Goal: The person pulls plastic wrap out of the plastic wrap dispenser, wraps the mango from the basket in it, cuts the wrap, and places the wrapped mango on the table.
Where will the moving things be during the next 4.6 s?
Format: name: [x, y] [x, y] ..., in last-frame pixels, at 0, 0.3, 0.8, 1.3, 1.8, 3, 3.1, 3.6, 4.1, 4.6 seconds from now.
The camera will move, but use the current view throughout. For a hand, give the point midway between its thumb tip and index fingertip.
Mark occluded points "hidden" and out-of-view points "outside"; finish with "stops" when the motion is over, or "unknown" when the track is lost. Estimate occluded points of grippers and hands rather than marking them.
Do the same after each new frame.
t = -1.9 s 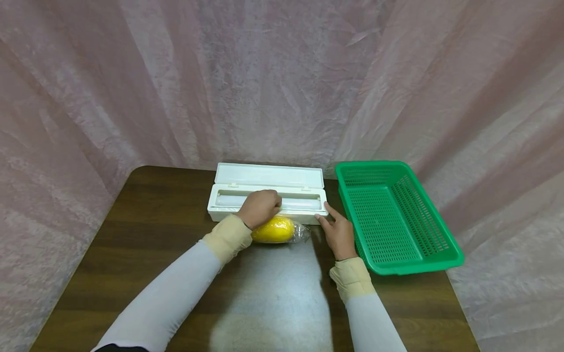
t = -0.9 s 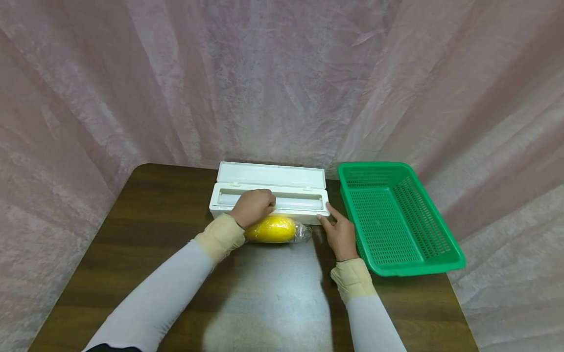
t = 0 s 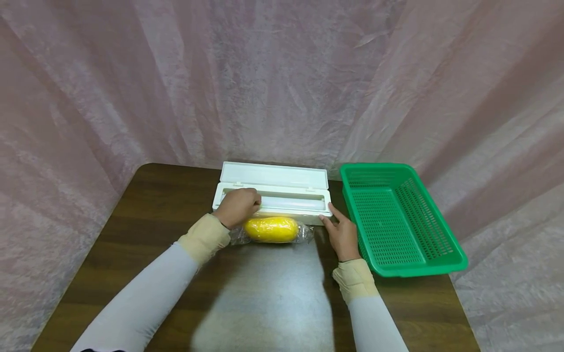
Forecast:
left hand: [252, 206] [246, 206] [239, 206] [239, 207] [231, 207] [222, 207] [221, 207] [217, 205] [216, 195] [260, 228]

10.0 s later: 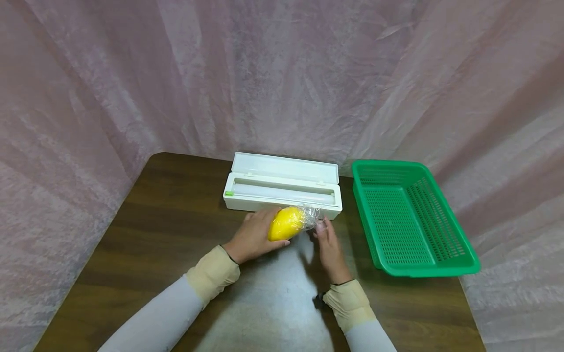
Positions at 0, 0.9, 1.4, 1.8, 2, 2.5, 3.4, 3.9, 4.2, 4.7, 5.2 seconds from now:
yellow mango in plastic wrap: [284, 225] [287, 237] [288, 239] [285, 242] [285, 242] [281, 239] [280, 227] [277, 236] [276, 237] [277, 240] [278, 244]
left hand: [284, 225] [288, 237] [289, 240] [288, 241] [288, 241] [274, 226] [264, 218] [261, 212] [261, 216] [270, 221] [272, 231]
right hand: [318, 220] [295, 223] [294, 228] [289, 230] [287, 229] [290, 228] [292, 218] [284, 225] [284, 226] [283, 227] [282, 231]

